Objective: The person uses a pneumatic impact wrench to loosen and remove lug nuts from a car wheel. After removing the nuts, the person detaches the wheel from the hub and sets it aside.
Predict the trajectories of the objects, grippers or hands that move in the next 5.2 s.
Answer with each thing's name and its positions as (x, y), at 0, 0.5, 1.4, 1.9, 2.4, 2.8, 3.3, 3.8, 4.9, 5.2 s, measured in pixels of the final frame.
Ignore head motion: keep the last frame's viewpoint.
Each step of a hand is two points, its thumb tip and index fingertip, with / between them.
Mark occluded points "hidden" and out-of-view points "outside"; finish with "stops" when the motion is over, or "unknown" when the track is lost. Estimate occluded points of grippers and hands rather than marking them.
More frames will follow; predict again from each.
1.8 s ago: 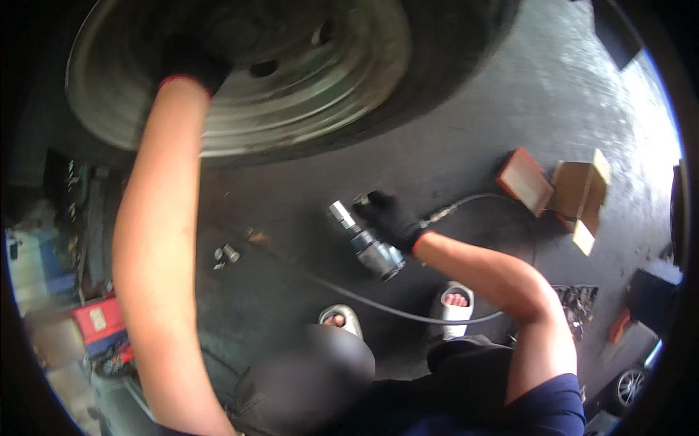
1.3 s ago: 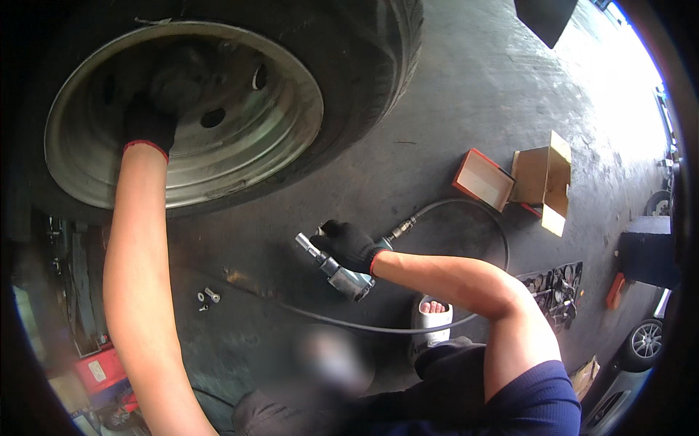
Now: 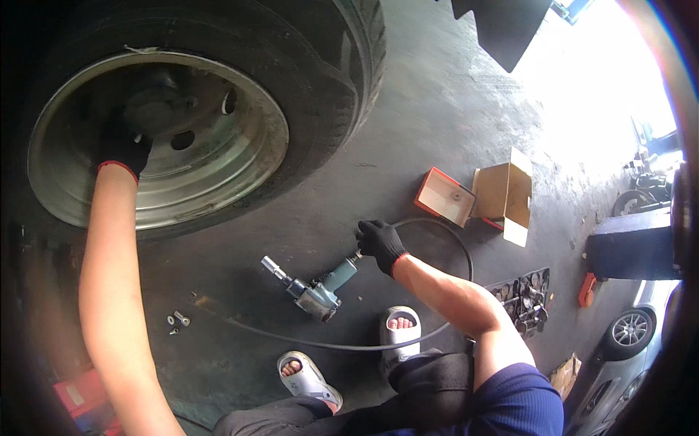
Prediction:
short steel socket: (181, 318) (181, 318) (179, 333) (184, 329) (224, 317) (301, 291) (442, 217) hidden (436, 205) (400, 221)
metal lug nut: (138, 138) (140, 262) hidden hidden hidden hidden (446, 205) (434, 186) stops
metal lug nut: (170, 320) hidden hidden hidden hidden hidden (460, 214) hidden hidden hidden
left hand: (134, 134)/(126, 106) (128, 242)/(130, 241) (193, 310)/(188, 310) (184, 324)/(181, 326) (196, 333)/(195, 333) (300, 296)/(297, 288) (393, 254)/(395, 232) (271, 264)/(265, 261) (276, 259)/(275, 268) (280, 264)/(277, 268)
right hand: (360, 222)/(357, 226) (358, 242)/(352, 240) (325, 277)/(329, 277) (321, 276)/(324, 275) (312, 293)/(313, 288) (291, 305)/(278, 287) (458, 197)/(445, 197) (440, 198)/(442, 190) (434, 207)/(436, 197) (407, 219)/(399, 201)

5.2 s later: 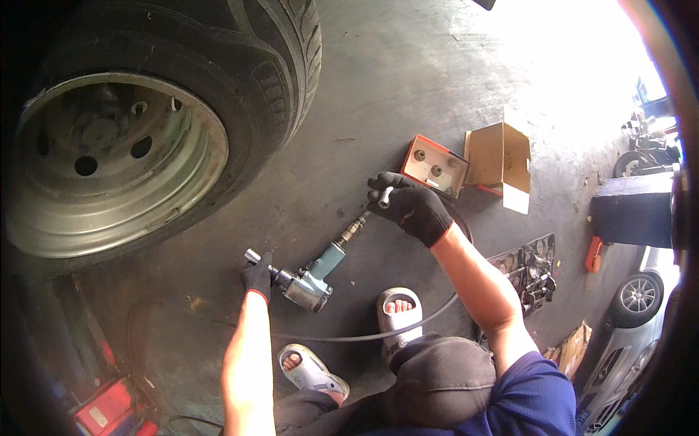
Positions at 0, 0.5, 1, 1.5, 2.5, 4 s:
long chrome socket: (252, 256) (251, 255) (251, 254) (255, 258) (264, 265) (252, 266)
short steel socket: (386, 197) (359, 224) (344, 233) (318, 235) (432, 168) hidden
left hand: (268, 255)/(265, 259) (261, 252)/(263, 257) (259, 252)/(264, 258) (316, 244)/(321, 228) (256, 249)/(257, 257) (249, 260)/(237, 266)
right hand: (390, 195)/(380, 176) (368, 235)/(350, 190) (356, 227)/(334, 216) (332, 219)/(316, 234) (431, 177)/(427, 168) (432, 180)/(441, 178)

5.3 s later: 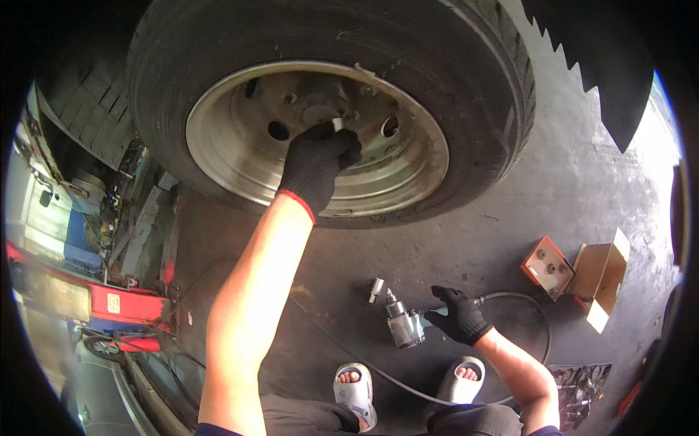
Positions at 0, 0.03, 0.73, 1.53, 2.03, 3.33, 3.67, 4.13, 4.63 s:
teal and silver pneumatic impact wrench: (405, 327) (405, 327) (405, 327) (401, 331) (367, 258) (347, 212) (356, 208) (364, 205) (364, 207)
short steel socket: (337, 125) (342, 126) hidden hidden hidden (357, 135) (353, 131) (360, 129) hidden
black air hose: (410, 388) (410, 388) (410, 388) (421, 396) (407, 433) (266, 350) (294, 357) (314, 331) (314, 322)
left hand: (349, 148)/(353, 141) (352, 147)/(356, 140) (359, 132)/(351, 125) (397, 314)/(396, 311) (372, 221)/(369, 217) (357, 169)/(363, 149) (364, 160)/(371, 149) (377, 163)/(375, 158) (376, 162)/(369, 149)
right hand: (429, 313)/(437, 284) (427, 315)/(435, 287) (440, 326)/(434, 308) (430, 335)/(420, 319) (386, 257)/(395, 240) (374, 225)/(381, 190) (371, 221)/(380, 194) (361, 216)/(364, 201) (361, 210)/(370, 185)

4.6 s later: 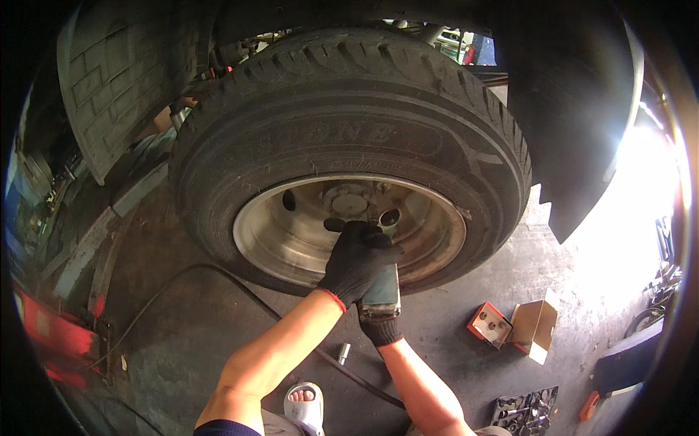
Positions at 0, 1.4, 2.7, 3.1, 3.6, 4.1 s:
black air hose: (360, 381) (361, 378) (356, 362) (354, 347) stops
left hand: (399, 252)/(383, 237) (388, 237)/(389, 234) (393, 231)/(396, 227) (394, 225)/(395, 218) (390, 227)/(395, 219) (370, 215)/(379, 220)
right hand: (356, 284)/(362, 263) (368, 287)/(366, 273) (372, 320)/(386, 306) (360, 280)/(364, 263) (363, 279)/(364, 264) (356, 294)/(361, 275)

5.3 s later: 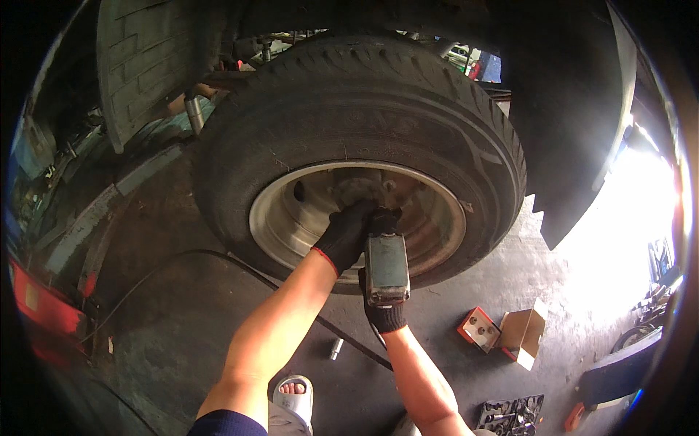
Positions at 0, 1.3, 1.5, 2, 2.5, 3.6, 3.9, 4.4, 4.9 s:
teal and silver pneumatic impact wrench: (387, 264) (392, 289) (397, 290) (392, 295) (382, 291) (358, 256) (356, 261) (369, 286) (357, 272)
short steel socket: hidden (382, 215) (386, 212) (380, 213) (370, 210) hidden hidden (357, 211) hidden
black air hose: (349, 340) (351, 356) (352, 357) (347, 353) (347, 354) (347, 353) (347, 364) (346, 360) (342, 353)
left hand: (372, 201)/(384, 204) (376, 196)/(385, 194) (378, 191)/(389, 194) (372, 187)/(381, 192) (337, 183)/(345, 182) (352, 183)/(361, 186) (349, 181)/(362, 183) (352, 187)/(363, 186) (331, 197)/(336, 202)
right hand: (359, 278)/(365, 259) (365, 284)/(369, 269) (363, 292)/(370, 272) (360, 293)/(364, 276) (351, 289)/(355, 272) (329, 274)/(337, 259) (351, 271)/(346, 254) (342, 292)/(347, 267) (340, 281)/(342, 263)

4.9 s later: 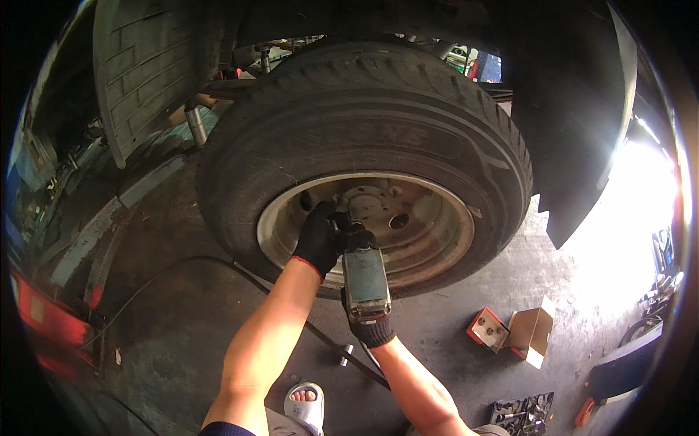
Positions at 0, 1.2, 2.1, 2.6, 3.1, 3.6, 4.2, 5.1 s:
teal and silver pneumatic impact wrench: (365, 278) (350, 267) (363, 292) (364, 277) (350, 275) (348, 278) (357, 292) (368, 296)
black air hose: (352, 360) (338, 356) (342, 360) (339, 347) (340, 345) (340, 354) (342, 368) (341, 370)
left hand: (336, 205)/(342, 209) (337, 197)/(344, 200) (343, 207)/(351, 211) (338, 221)/(347, 223) (348, 219)/(353, 224) (344, 212)/(352, 216) (341, 216)/(350, 219) (345, 209)/(355, 216)
right hand: (348, 288)/(349, 270) (334, 281)/(332, 267) (340, 300)/(344, 271) (352, 287)/(351, 270) (346, 285)/(343, 271) (341, 285)/(342, 270) (347, 297)/(349, 281) (349, 307)/(354, 282)

